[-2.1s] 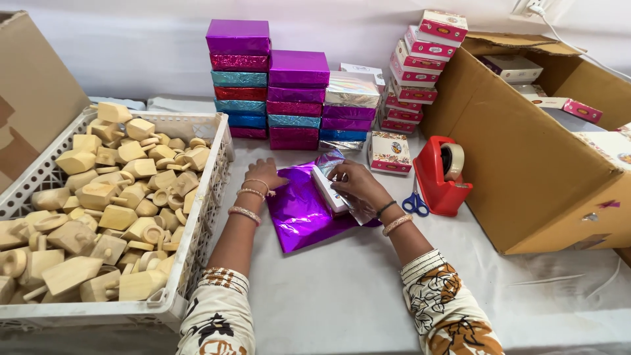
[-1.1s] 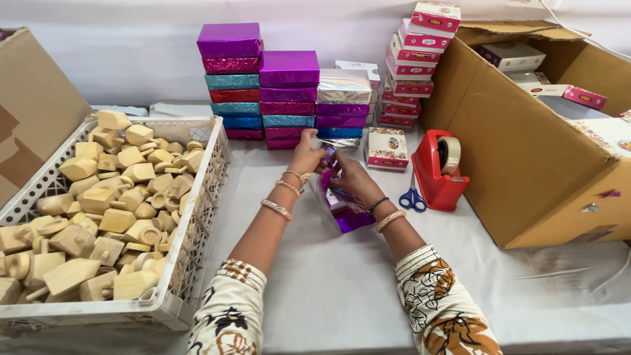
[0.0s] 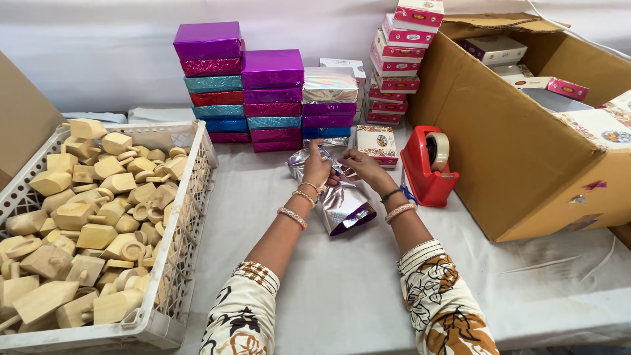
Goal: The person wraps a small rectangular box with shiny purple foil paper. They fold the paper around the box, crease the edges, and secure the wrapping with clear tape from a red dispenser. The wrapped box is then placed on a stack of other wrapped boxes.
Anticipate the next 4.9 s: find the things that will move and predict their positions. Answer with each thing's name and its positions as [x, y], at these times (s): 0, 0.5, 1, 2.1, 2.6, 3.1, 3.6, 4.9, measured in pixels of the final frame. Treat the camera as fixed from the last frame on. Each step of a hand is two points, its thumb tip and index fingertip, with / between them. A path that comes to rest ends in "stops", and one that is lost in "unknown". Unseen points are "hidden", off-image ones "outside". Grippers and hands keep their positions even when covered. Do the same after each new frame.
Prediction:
left hand: [329, 162]/[322, 141] [330, 162]/[324, 142] [329, 156]/[325, 142] [286, 157]/[285, 155] [325, 185]/[323, 182] [340, 196]/[325, 171] [342, 199]/[324, 169] [346, 202]/[326, 168]
right hand: [344, 160]/[341, 161] [338, 173]/[340, 172] [336, 174]/[343, 167] [339, 179]/[341, 173] [336, 178]/[340, 171] [340, 181]/[339, 170] [352, 176]/[349, 163] [451, 167]/[448, 172]

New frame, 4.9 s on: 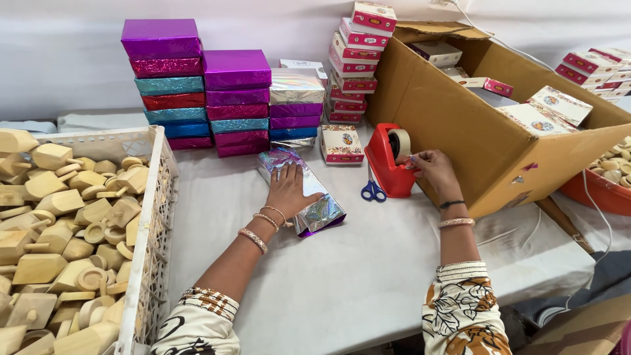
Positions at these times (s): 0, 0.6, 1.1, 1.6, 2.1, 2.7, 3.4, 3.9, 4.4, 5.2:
purple and silver foil paper: [313, 197] [313, 196] [314, 196] [315, 194] [316, 200] [315, 199] [315, 198] [314, 197] [299, 195] [290, 176]
piece of clear tape: hidden hidden [417, 171] [374, 189] [321, 182] [316, 183] hidden hidden hidden hidden
left hand: [321, 196]/[297, 165] [322, 196]/[297, 165] [323, 197]/[299, 165] [326, 197]/[301, 166] [329, 202]/[302, 169] [326, 203]/[301, 169] [325, 203]/[300, 169] [326, 202]/[301, 169] [280, 184]/[249, 171] [283, 169]/[251, 132]
right hand: [412, 156]/[410, 161] [414, 167]/[415, 166] [420, 172]/[421, 173] [377, 190]/[376, 188] [322, 181]/[323, 179] [316, 179]/[316, 176] [315, 182]/[319, 160] [314, 178]/[317, 178] [299, 179]/[303, 177] [300, 178]/[307, 142]

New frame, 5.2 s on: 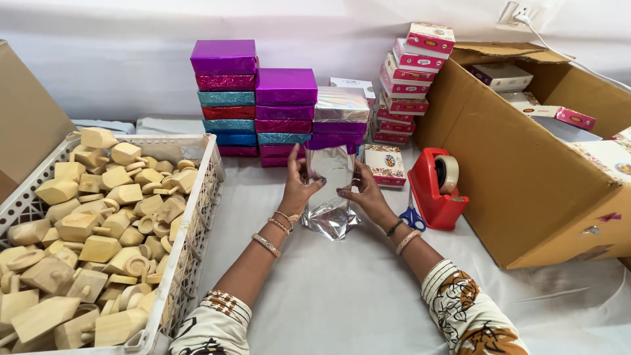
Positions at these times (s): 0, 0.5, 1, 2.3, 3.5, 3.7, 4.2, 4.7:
purple and silver foil paper: [330, 189] [332, 196] [332, 196] [333, 201] stops
left hand: [324, 182]/[298, 144] [324, 172]/[311, 148] [326, 169]/[313, 150] [341, 185]/[322, 141] [328, 164]/[315, 143] [325, 163]/[318, 141] [324, 163]/[320, 140] [327, 162]/[323, 138]
right hand: [339, 192]/[350, 159] [343, 183]/[343, 164] [342, 177]/[344, 167] [339, 172]/[342, 164] [334, 199]/[334, 173] [333, 198]/[333, 171] [335, 198]/[332, 176] [334, 199]/[330, 177]

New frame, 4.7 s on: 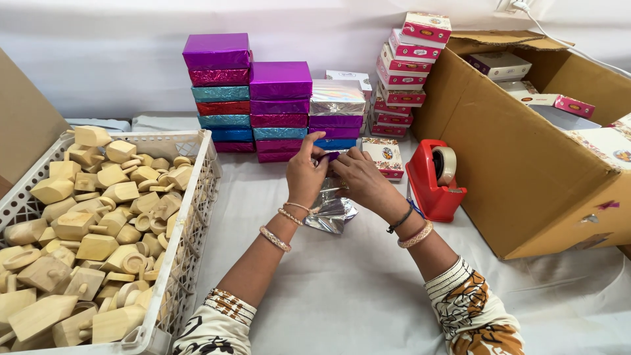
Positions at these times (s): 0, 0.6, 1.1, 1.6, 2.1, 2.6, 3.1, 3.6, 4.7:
purple and silver foil paper: [331, 199] [330, 197] [331, 198] [343, 207] [341, 187] [341, 185] [343, 188] [344, 197] [333, 202]
left hand: [327, 157]/[322, 132] [326, 153]/[323, 127] [327, 153]/[326, 127] [340, 186]/[339, 182] [334, 190]/[332, 176] [333, 192]/[333, 168] [338, 190]/[334, 168] [338, 189]/[334, 165] [338, 185]/[335, 157]
right hand: [336, 195]/[331, 172] [339, 196]/[328, 171] [337, 193]/[330, 170] [338, 193]/[331, 167] [341, 155]/[338, 142] [335, 150]/[338, 143] [336, 151]/[339, 146] [336, 149]/[337, 145] [334, 167]/[341, 161]

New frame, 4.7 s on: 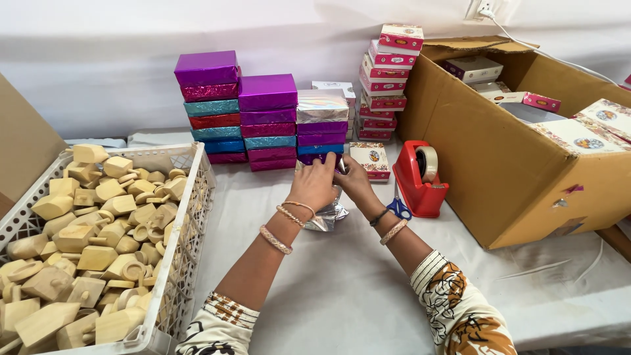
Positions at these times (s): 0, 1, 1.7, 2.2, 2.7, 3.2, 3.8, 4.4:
left hand: [333, 188]/[329, 161] [305, 167]/[299, 152] [310, 176]/[306, 168] [316, 179]/[317, 181] [317, 181]/[327, 175] [320, 178]/[324, 178] [314, 179]/[325, 156] [313, 179]/[322, 157]

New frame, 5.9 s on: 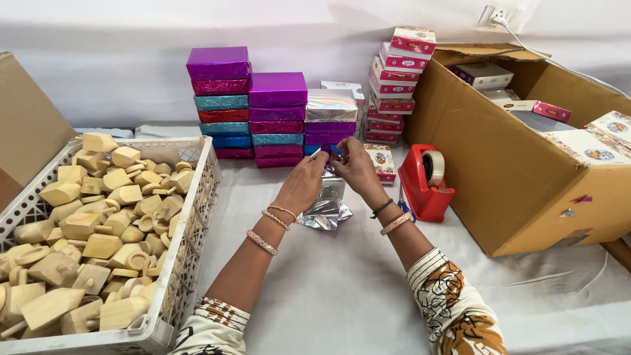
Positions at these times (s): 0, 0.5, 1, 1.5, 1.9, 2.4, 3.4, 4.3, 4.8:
left hand: [319, 171]/[325, 159] [307, 158]/[305, 143] [316, 157]/[315, 154] [315, 163]/[316, 161] [319, 161]/[312, 162] [319, 171]/[318, 169] [323, 185]/[335, 166] [315, 184]/[325, 170] [315, 183]/[323, 168]
right hand: [333, 164]/[340, 149] [335, 156]/[330, 149] [332, 157]/[329, 151] [336, 160]/[333, 158] [329, 163]/[333, 154] [333, 171]/[335, 169] [337, 182]/[335, 177] [446, 182]/[454, 188] [442, 181]/[442, 188]

